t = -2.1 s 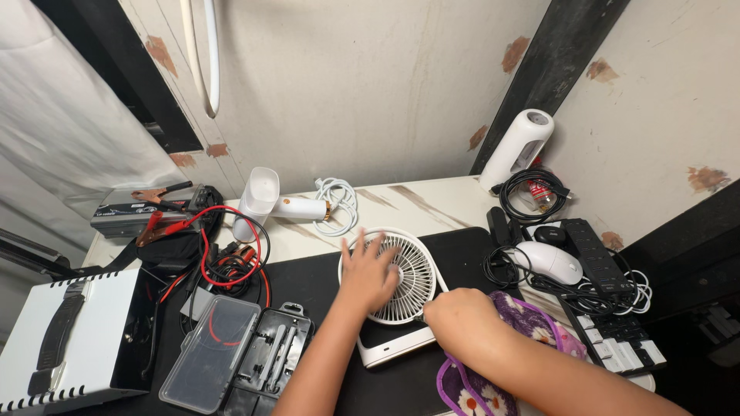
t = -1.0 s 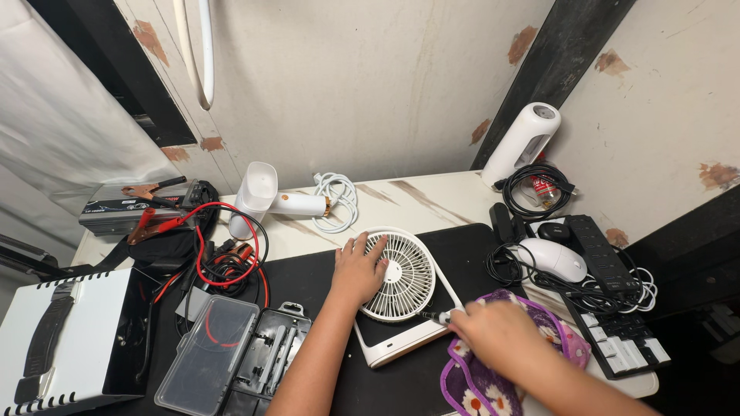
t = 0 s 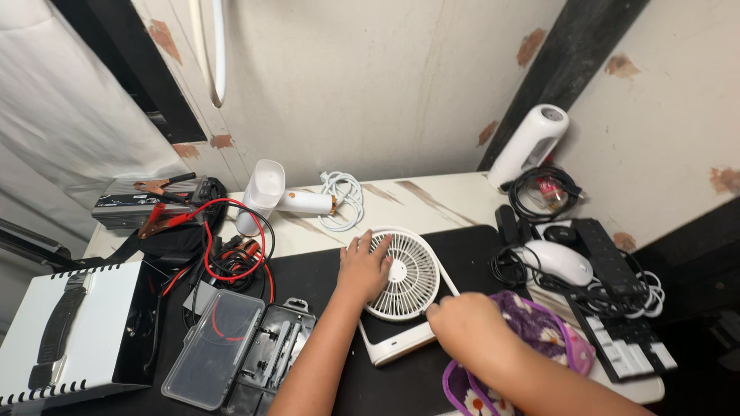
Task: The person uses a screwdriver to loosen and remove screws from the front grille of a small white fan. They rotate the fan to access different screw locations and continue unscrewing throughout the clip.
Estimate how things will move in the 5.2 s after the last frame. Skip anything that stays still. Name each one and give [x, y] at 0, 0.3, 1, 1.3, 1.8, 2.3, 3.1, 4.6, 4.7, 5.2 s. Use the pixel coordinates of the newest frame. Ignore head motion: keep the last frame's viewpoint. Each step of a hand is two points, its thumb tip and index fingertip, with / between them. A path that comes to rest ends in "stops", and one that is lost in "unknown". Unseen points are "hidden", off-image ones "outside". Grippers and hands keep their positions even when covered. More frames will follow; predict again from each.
gray-handled screwdriver-like tool with black tip: [429, 313] [445, 327] [445, 306] [447, 300] [431, 296] [430, 302] [446, 305] [436, 279] [440, 277] [444, 273]
left hand: [389, 260]/[388, 236] [387, 259]/[387, 235] [406, 284]/[410, 276] [411, 285]/[407, 279] [399, 293]/[407, 275] [401, 297]/[407, 278] [422, 258]/[414, 239] [418, 253]/[412, 232] stops
right hand: [446, 323]/[445, 320] [468, 359]/[456, 330] [451, 314]/[460, 307] [451, 307]/[463, 301] [453, 297]/[452, 300] [451, 310]/[446, 307] [454, 316]/[461, 310] [455, 275]/[456, 276] [453, 276]/[456, 277] [447, 274]/[453, 268]

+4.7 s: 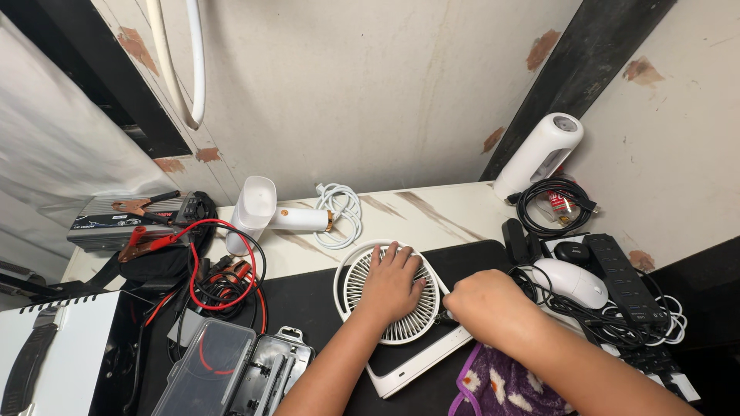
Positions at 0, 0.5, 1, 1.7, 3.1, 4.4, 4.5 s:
gray-handled screwdriver-like tool with black tip: [447, 314] [452, 310] [460, 319] [453, 321] [468, 326] [419, 325] [419, 325]
left hand: [421, 281]/[416, 258] [421, 281]/[416, 258] [414, 300]/[419, 301] [426, 344]/[425, 323] [419, 336]/[418, 313] outside outside
right hand: [463, 314]/[465, 314] [455, 312]/[462, 304] [464, 325]/[471, 314] [464, 321]/[466, 320] [479, 342]/[479, 328] [423, 333]/[428, 321] [424, 332]/[429, 319]

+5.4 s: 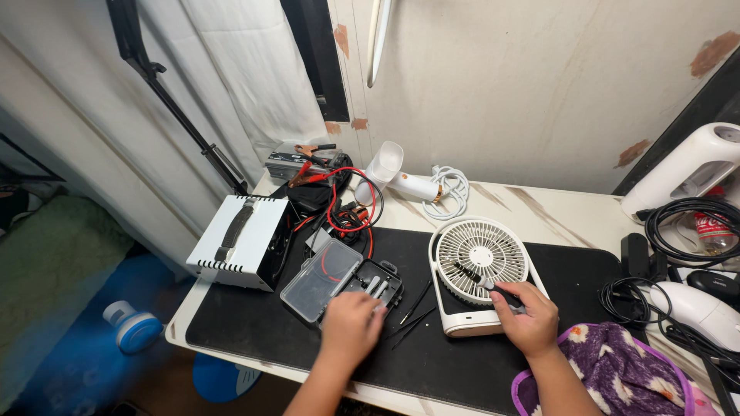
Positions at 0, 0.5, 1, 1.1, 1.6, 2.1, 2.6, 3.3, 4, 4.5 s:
gray-handled screwdriver-like tool with black tip: [489, 284] [496, 284] [515, 279] [522, 277] [529, 281] [533, 279] [529, 281] [502, 288] [510, 287] [507, 292]
thin black pen-like tool: [416, 303] [423, 290] [435, 282] [443, 281] [456, 283] [443, 243] [443, 253] [430, 241] [450, 257] [456, 312]
left hand: [381, 312]/[378, 306] [412, 309]/[413, 308] [420, 289]/[415, 285] [424, 288]/[424, 282] [434, 287]/[436, 285] [450, 258]/[450, 254] [451, 268]/[445, 264] [440, 253]/[436, 258] [452, 260]/[454, 256] [462, 312]/[454, 306]
right hand: [495, 294]/[501, 283] [501, 292]/[509, 283] [522, 286]/[531, 280] [528, 285]/[536, 279] [533, 287]/[542, 281] [539, 286]/[548, 281] [534, 288]/[544, 281] [511, 294]/[515, 289] [517, 293]/[525, 289] [515, 298]/[523, 294]

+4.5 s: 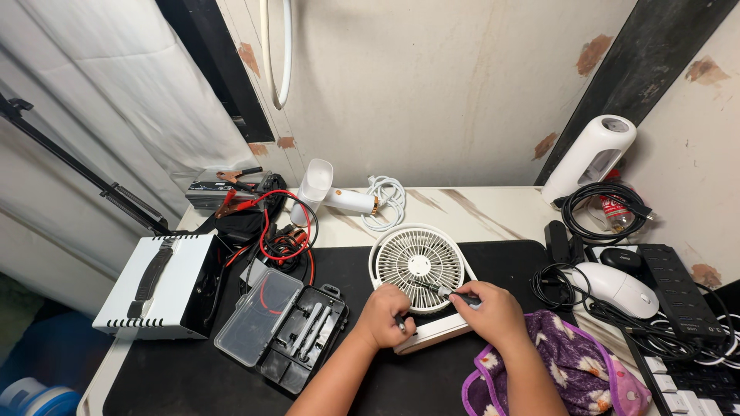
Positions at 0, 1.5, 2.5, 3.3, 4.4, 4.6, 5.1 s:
small white desk fan: [421, 281] [406, 275] [408, 277] [409, 277] [398, 268] stops
gray-handled screwdriver-like tool with black tip: [446, 292] [463, 301] [458, 294] [448, 297] [448, 277] [445, 272] [449, 264]
thin black pen-like tool: [400, 321] [401, 316] [401, 276] [404, 286] [405, 259] [398, 258] [396, 248]
left hand: [406, 320]/[397, 316] [404, 314]/[394, 313] [410, 280]/[407, 290] [412, 286]/[405, 296] [407, 263]/[403, 255] [405, 262]/[393, 233] [411, 277]/[392, 239]
right hand: [453, 297]/[460, 291] [470, 306]/[481, 299] [465, 296]/[477, 290] [452, 299]/[466, 293] [451, 281]/[460, 271] [448, 278]/[458, 270] [455, 266]/[462, 257]

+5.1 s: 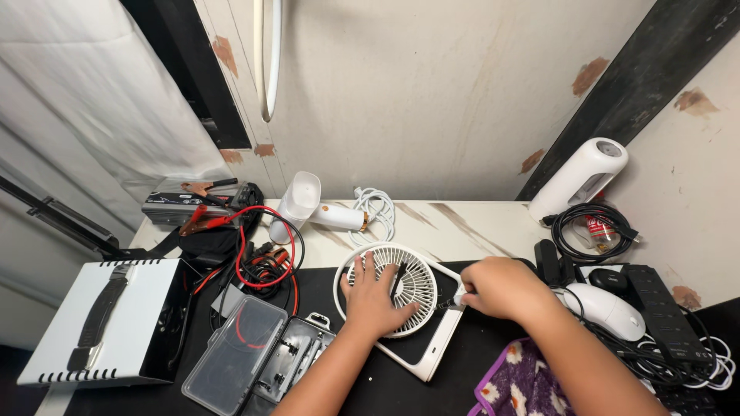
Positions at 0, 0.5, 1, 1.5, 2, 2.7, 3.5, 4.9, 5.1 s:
small white desk fan: [397, 302] [400, 301] [402, 305] [408, 310] [408, 310] [408, 310] [406, 310] [413, 314] [414, 313]
gray-handled screwdriver-like tool with black tip: [459, 300] [466, 310] [466, 307] [467, 304] [461, 306] [461, 302] [462, 317] [463, 312] [498, 310]
thin black pen-like tool: [398, 278] [401, 283] [388, 278] [348, 265] [347, 273] hidden hidden [341, 285] [341, 285]
left hand: [416, 311]/[393, 268] [395, 294]/[390, 289] [379, 293]/[372, 286] [345, 279]/[336, 278] [335, 288]/[335, 288] [415, 336]/[386, 255] [411, 340]/[385, 262] [421, 345]/[387, 267] [425, 342]/[415, 283]
right hand: [467, 303]/[473, 293] [476, 315]/[482, 304] [477, 311]/[483, 305] [475, 311]/[482, 303] [465, 318]/[478, 314] [462, 306]/[478, 309] [467, 326]/[480, 332] [467, 318]/[478, 321] [502, 319]/[508, 311]

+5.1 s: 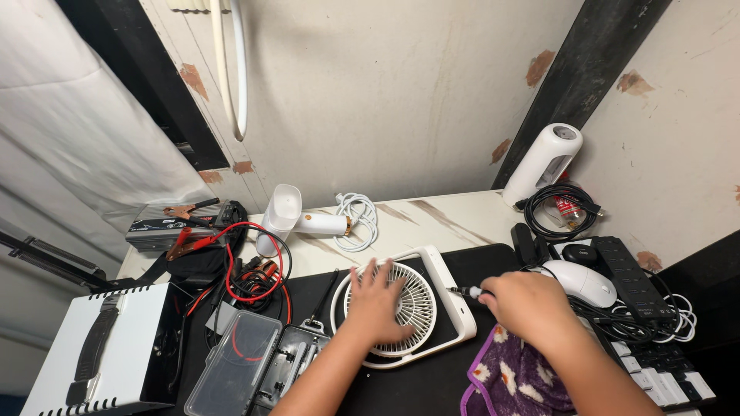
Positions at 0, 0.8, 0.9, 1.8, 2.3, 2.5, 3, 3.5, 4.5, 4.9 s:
gray-handled screwdriver-like tool with black tip: [474, 292] [455, 302] [455, 300] [452, 307] [454, 317] [456, 323] [458, 342] [461, 325] [468, 285] [492, 283]
left hand: [412, 333]/[397, 278] [433, 334]/[419, 282] [433, 334]/[419, 282] [416, 298]/[418, 281] [416, 299]/[419, 282] [416, 301]/[419, 282] [417, 300]/[420, 284] [423, 335]/[419, 313] [392, 357]/[393, 298] [430, 362]/[396, 302]
right hand: [479, 300]/[484, 293] [465, 313]/[467, 306] [466, 312]/[468, 305] [468, 324]/[460, 308] [475, 338]/[462, 316] [478, 348]/[465, 322] [482, 366]/[468, 338] [483, 339]/[477, 329] [448, 289]/[443, 288] [480, 281]/[473, 294]

